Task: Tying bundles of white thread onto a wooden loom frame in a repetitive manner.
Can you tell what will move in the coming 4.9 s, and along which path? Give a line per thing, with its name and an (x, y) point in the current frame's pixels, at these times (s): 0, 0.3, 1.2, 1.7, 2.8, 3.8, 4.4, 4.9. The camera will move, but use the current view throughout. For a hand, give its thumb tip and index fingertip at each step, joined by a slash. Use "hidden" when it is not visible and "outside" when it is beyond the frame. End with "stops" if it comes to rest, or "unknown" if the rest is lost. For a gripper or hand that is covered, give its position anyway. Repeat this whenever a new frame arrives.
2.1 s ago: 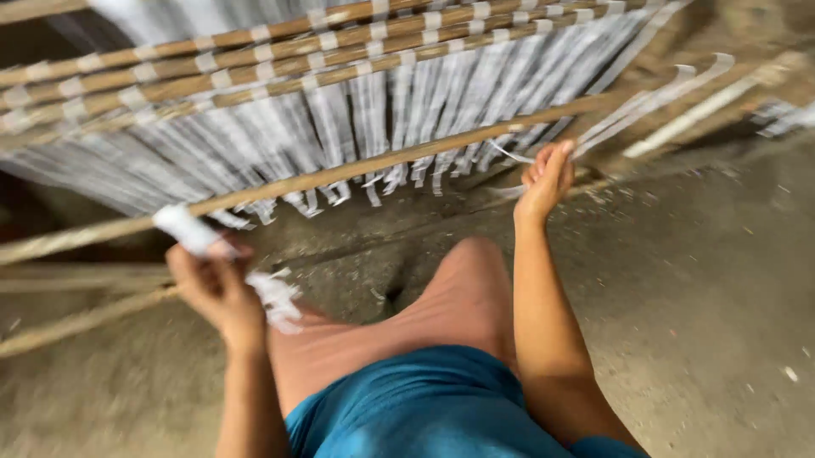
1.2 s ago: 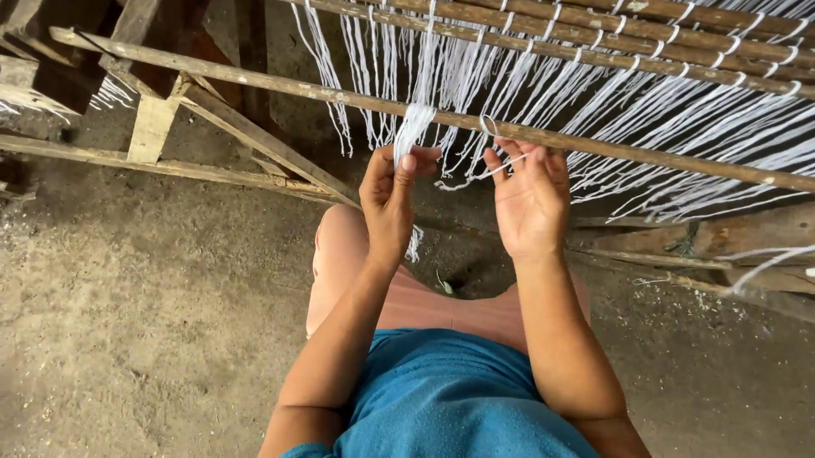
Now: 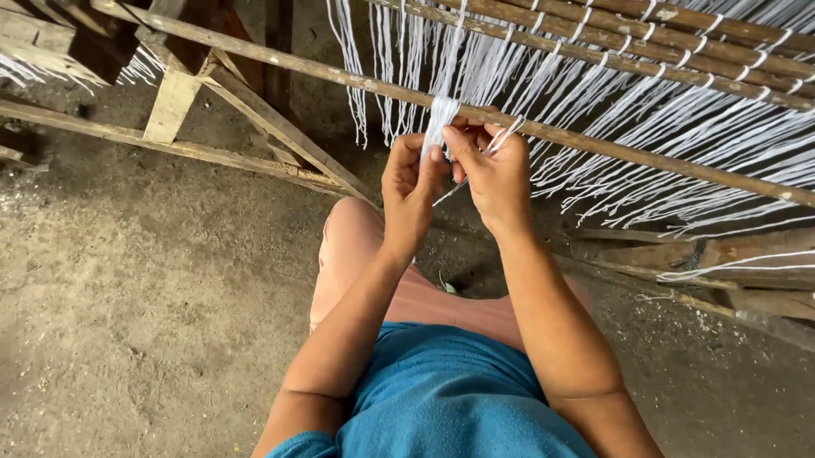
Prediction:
bundle of white threads: (436, 131) (425, 123) (396, 126) (398, 137) (423, 123) (416, 131) (426, 139) (388, 120)
left hand: (437, 151)/(441, 145) (420, 136)/(427, 138) (401, 139)/(391, 153) (401, 151)/(395, 156) (415, 144)/(428, 135) (415, 157)/(426, 160) (436, 166)/(435, 167) (399, 148)/(403, 151)
right hand: (442, 132)/(446, 125) (500, 120)/(507, 116) outside (783, 239)/(723, 235) (502, 138)/(495, 138) (497, 142)/(491, 139) (556, 159)/(546, 156) (568, 172)/(557, 162)

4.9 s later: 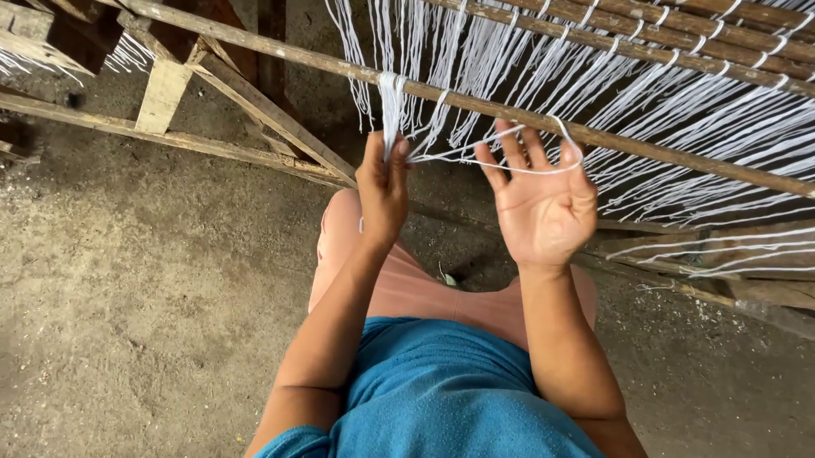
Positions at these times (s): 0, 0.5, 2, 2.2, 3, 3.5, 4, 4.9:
bundle of white threads: (391, 114) (395, 113) (365, 114) (365, 114) (382, 121) (384, 109) stops
left hand: (403, 144)/(407, 146) (405, 140)/(413, 148) (378, 137)/(387, 147) (380, 138)/(387, 148) (403, 144)/(396, 138) (379, 129)/(394, 127) (375, 128)/(391, 127) (385, 131)/(395, 129)
right hand: (581, 169)/(569, 159) (462, 213)/(460, 200) (722, 189)/(694, 195) (779, 205)/(753, 213) (524, 226)/(529, 233) (412, 128)/(403, 110) (452, 105)/(451, 102) (384, 131)/(389, 117)

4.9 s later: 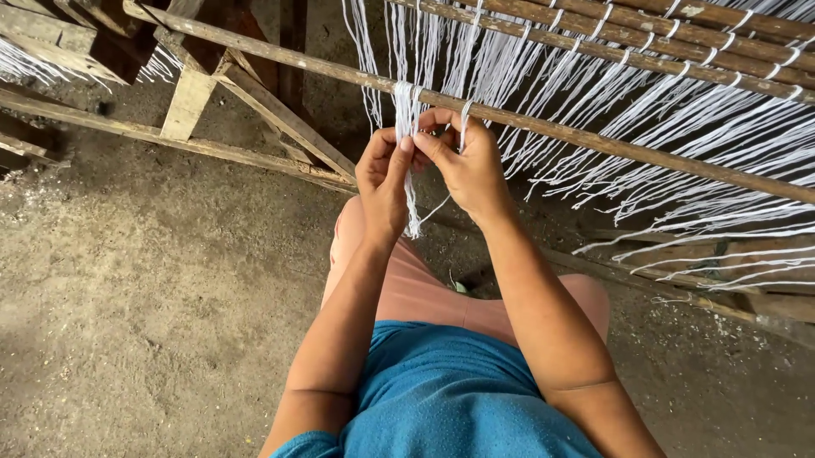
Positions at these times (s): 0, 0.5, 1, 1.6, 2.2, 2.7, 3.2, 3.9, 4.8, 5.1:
bundle of white threads: (405, 118) (386, 104) (383, 115) (387, 122) (398, 117) (392, 114) (396, 121) (393, 121) stops
left hand: (407, 138)/(417, 136) (385, 120)/(397, 117) (388, 133)/(396, 136) (387, 140)/(398, 142) (392, 143)/(402, 141) (386, 140)/(397, 137) (404, 158)/(406, 150) (399, 158)/(407, 164) (396, 153)/(408, 132) (397, 156)/(410, 136)
right hand: (406, 137)/(411, 124) (487, 116)/(490, 110) (670, 182)/(636, 183) (567, 208)/(553, 213) (393, 134)/(402, 124) (433, 120)/(423, 115) (442, 121)/(433, 127) (492, 163)/(464, 135) (623, 151)/(575, 164) (575, 172)/(523, 181)

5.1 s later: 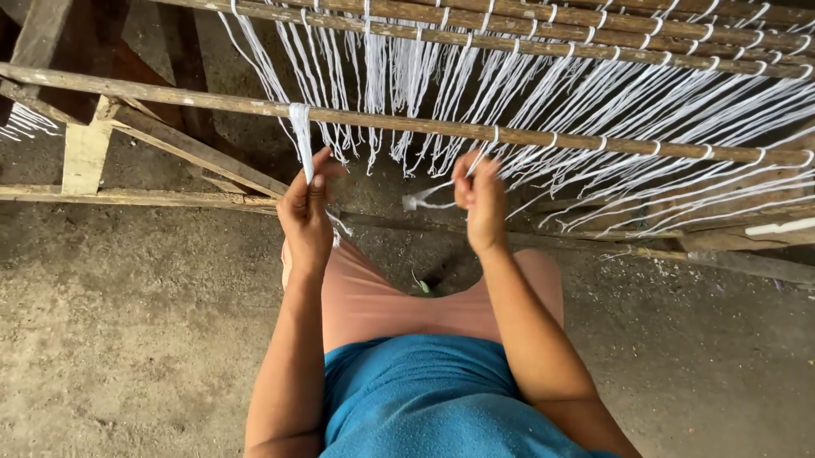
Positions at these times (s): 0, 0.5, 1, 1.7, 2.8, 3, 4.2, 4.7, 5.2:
bundle of white threads: (303, 140) (315, 133) (305, 132) (303, 135) (300, 131) (275, 125) (285, 127) (292, 133) (290, 138)
left hand: (321, 175)/(330, 153) (322, 171)/(343, 169) (298, 158)/(310, 154) (296, 159)/(304, 155) (303, 158)/(306, 153) (265, 141)/(271, 135) (284, 145)/(292, 141) (295, 153)/(294, 149) (237, 150)/(254, 147)
right hand: (498, 160)/(454, 177) (408, 250)/(421, 247) (305, 151)/(303, 145) (341, 146)/(335, 143) (308, 152)/(308, 127) (345, 130)/(348, 122) (371, 194)/(360, 215) (384, 261)/(396, 257) (298, 134)/(288, 129)

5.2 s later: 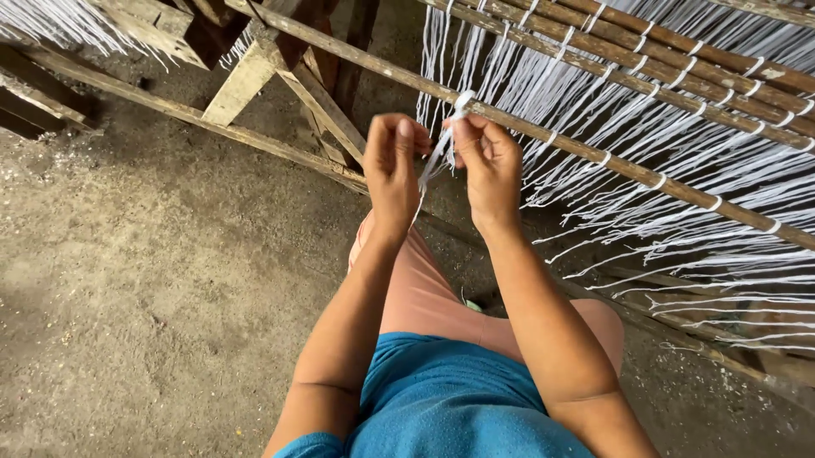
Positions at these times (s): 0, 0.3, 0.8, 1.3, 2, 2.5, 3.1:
bundle of white threads: (450, 127) (455, 129) (450, 122) (419, 89) (411, 103) (415, 105) (393, 82)
left hand: (405, 123)/(418, 125) (453, 143)/(451, 136) (461, 140)/(455, 125) (410, 98)/(417, 102) (397, 121)/(412, 116) (396, 135)/(398, 125) (385, 98)/(388, 95)
right hand: (459, 125)/(450, 118) (463, 126)/(457, 115) (468, 128)/(466, 118) (471, 144)/(459, 136) (438, 227)/(436, 239) (408, 125)/(399, 113) (442, 136)/(424, 134)

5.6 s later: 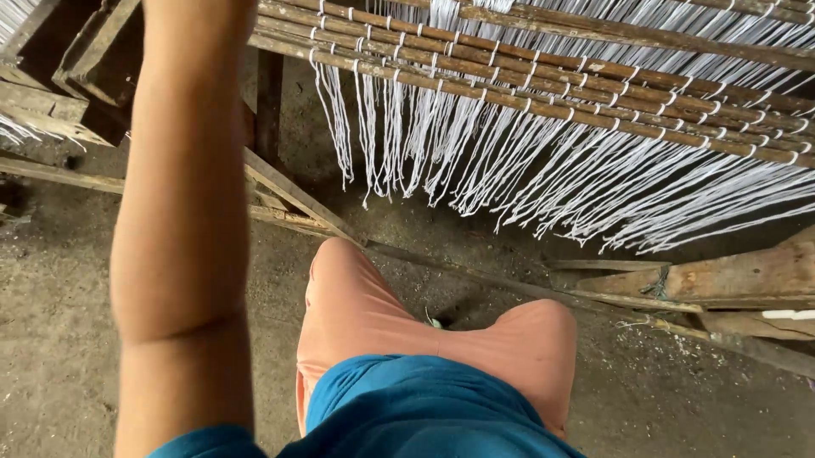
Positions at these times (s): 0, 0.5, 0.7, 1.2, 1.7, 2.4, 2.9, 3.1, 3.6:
long wooden rod: hidden (533, 85) (499, 137) (507, 180) (513, 184) stops
bundle of white threads: hidden (448, 189) (423, 183) (466, 179) (476, 192) (474, 191) (458, 181) (437, 190) (426, 191)
left hand: (380, 45)/(364, 55) (471, 69)/(514, 75) (428, 115)/(433, 177) (486, 178)/(506, 164) (472, 209)/(475, 213) (467, 209)/(474, 207) (452, 196)/(456, 191) (445, 208)/(440, 215) (431, 209)/(430, 209)

